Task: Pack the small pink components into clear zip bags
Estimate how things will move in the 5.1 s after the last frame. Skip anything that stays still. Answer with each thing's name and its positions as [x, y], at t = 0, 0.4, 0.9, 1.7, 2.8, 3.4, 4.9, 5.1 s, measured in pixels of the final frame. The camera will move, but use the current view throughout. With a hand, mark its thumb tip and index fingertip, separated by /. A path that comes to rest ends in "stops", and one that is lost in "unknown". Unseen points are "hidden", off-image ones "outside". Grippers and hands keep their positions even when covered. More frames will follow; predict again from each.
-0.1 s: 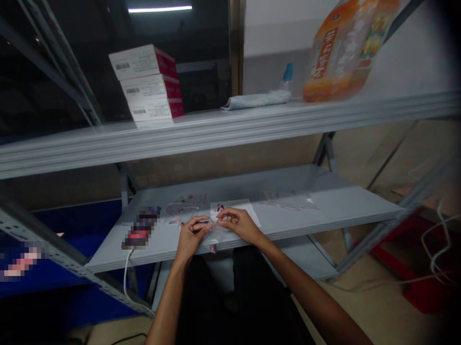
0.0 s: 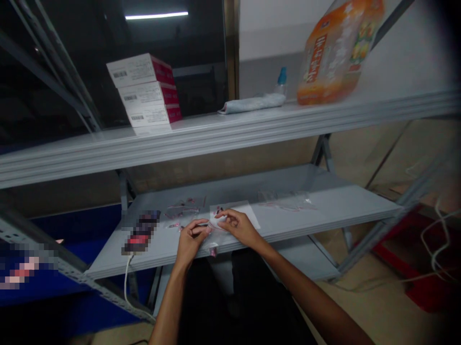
clear zip bag: [212, 239] [209, 234] [211, 237] [212, 238] [216, 244] [218, 247] [179, 217] [179, 217]
clear zip bag: hidden hidden hidden hidden hidden hidden [276, 196] [254, 195]
left hand: [211, 230]/[208, 221] [205, 226]/[200, 217] [206, 227]/[202, 218] [210, 230]/[208, 221] [211, 231]/[209, 233] [213, 236]/[213, 236] [175, 230]/[163, 218] [194, 227]/[189, 212]
right hand: [219, 225]/[218, 221] [228, 214]/[227, 213] [230, 216]/[224, 215] [213, 225]/[209, 222] [221, 230]/[223, 233] [217, 234]/[218, 237] [276, 198]/[272, 199] [262, 201]/[257, 199]

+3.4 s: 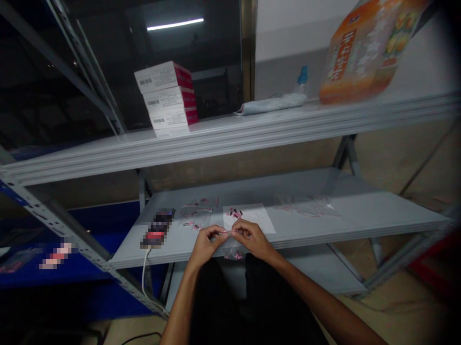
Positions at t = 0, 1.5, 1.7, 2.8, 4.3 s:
clear zip bag: [231, 246] [191, 215] stops
clear zip bag: hidden [293, 197] [270, 196] [214, 235] [221, 234]
left hand: [227, 235]/[227, 234] [190, 227]/[178, 214] [208, 224]/[204, 210] [218, 229]/[214, 217] [223, 232]/[220, 218]
right hand: [231, 233]/[232, 235] [293, 200]/[289, 200] [279, 201]/[273, 199] [244, 209]/[239, 210] [226, 227]/[223, 226]

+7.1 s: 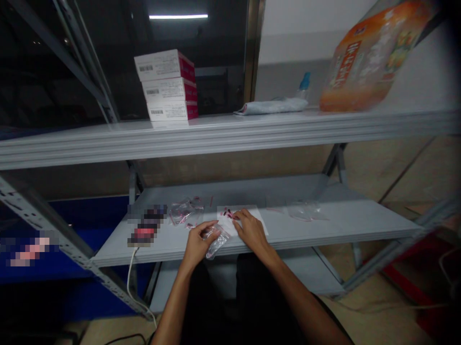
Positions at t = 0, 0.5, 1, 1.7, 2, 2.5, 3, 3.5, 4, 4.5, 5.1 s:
clear zip bag: [218, 241] [227, 240] [218, 243] [219, 239] [215, 237] [219, 240] [219, 241] [226, 242] [232, 242] [233, 243] [236, 246]
left hand: [220, 233]/[219, 223] [221, 233]/[220, 223] [220, 234]/[219, 224] [216, 227]/[214, 220] [213, 225]/[208, 221] [219, 232]/[215, 224] [218, 231]/[214, 222] [219, 231]/[215, 225] [217, 230]/[215, 231] [219, 230]/[217, 230] [222, 235]/[221, 234]
right hand: [237, 222]/[233, 219] [237, 218]/[234, 220] [232, 223]/[228, 222] [237, 220]/[232, 216] [237, 221]/[233, 219] [221, 225]/[219, 217] [225, 225]/[225, 223] [229, 230]/[229, 232] [230, 231]/[230, 233] [229, 232]/[230, 236] [226, 235]/[227, 238]

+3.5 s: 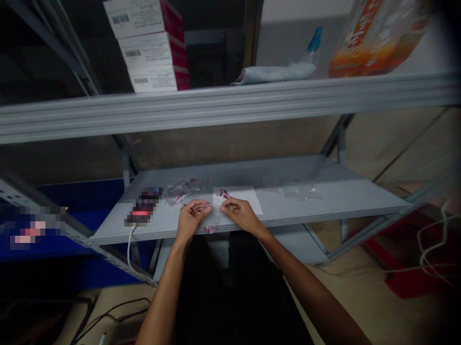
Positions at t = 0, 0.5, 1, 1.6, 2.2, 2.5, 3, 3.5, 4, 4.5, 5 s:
clear zip bag: [214, 218] [216, 219] [215, 220] [217, 223] [217, 220] [197, 196] [177, 189] stops
clear zip bag: hidden hidden hidden hidden [273, 182] [273, 182] [273, 182] [273, 182] [281, 182] [221, 212] [200, 212]
smartphone with white cable: [144, 206] [144, 206] [144, 206] [144, 206] [144, 206] [144, 206] [141, 204] [131, 195] stops
left hand: [212, 210]/[208, 204] [211, 209]/[209, 210] [212, 209]/[211, 209] [216, 213]/[214, 213] [212, 210]/[211, 211] [193, 189]/[191, 189] [154, 204]/[126, 198] [184, 191]/[171, 174] [199, 187]/[192, 175] [215, 208]/[211, 201] [202, 207]/[199, 197]
right hand: [222, 208]/[223, 210] [223, 209]/[223, 212] [222, 210]/[223, 215] [219, 214]/[220, 216] [223, 209]/[223, 213] [225, 205]/[222, 205] [225, 207]/[221, 207] [225, 205]/[222, 205] [279, 188]/[274, 184] [229, 202]/[224, 202] [227, 191]/[224, 190]

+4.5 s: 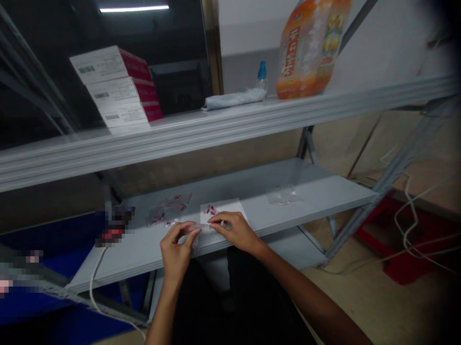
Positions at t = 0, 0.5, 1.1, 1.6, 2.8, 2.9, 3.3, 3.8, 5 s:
clear zip bag: [203, 235] [185, 237] [187, 240] [186, 235] [187, 240] stops
left hand: [200, 230]/[196, 224] [188, 230]/[185, 219] [189, 233]/[187, 222] [185, 229]/[187, 221] [190, 233]/[189, 221] stops
right hand: [213, 222]/[208, 222] [215, 208]/[212, 208] [189, 227]/[189, 227] [216, 213]/[214, 210] [194, 229]/[192, 230] [195, 229]/[191, 227] [215, 209]/[212, 209] [221, 215]/[218, 216] [213, 198]/[208, 200]

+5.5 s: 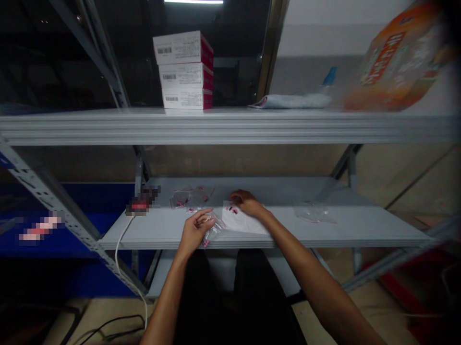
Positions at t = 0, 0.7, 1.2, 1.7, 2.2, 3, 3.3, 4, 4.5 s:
clear zip bag: [213, 228] [215, 228] [215, 228] [228, 237] [225, 239] [227, 243] [227, 240] [226, 237] [187, 202]
left hand: [215, 223]/[213, 212] [216, 222]/[214, 212] [214, 220]/[212, 211] [220, 225]/[220, 224] [221, 224]/[219, 227] [228, 231]/[227, 231] [226, 229]/[224, 228] [220, 224]/[218, 225] [192, 210]/[175, 201]
right hand: [236, 203]/[230, 201] [223, 210]/[222, 211] [223, 224]/[223, 223] [238, 224]/[238, 229] [233, 228]/[233, 231] [232, 229]/[232, 234] [234, 228]/[233, 233] [237, 225]/[235, 229] [296, 212]/[293, 201]

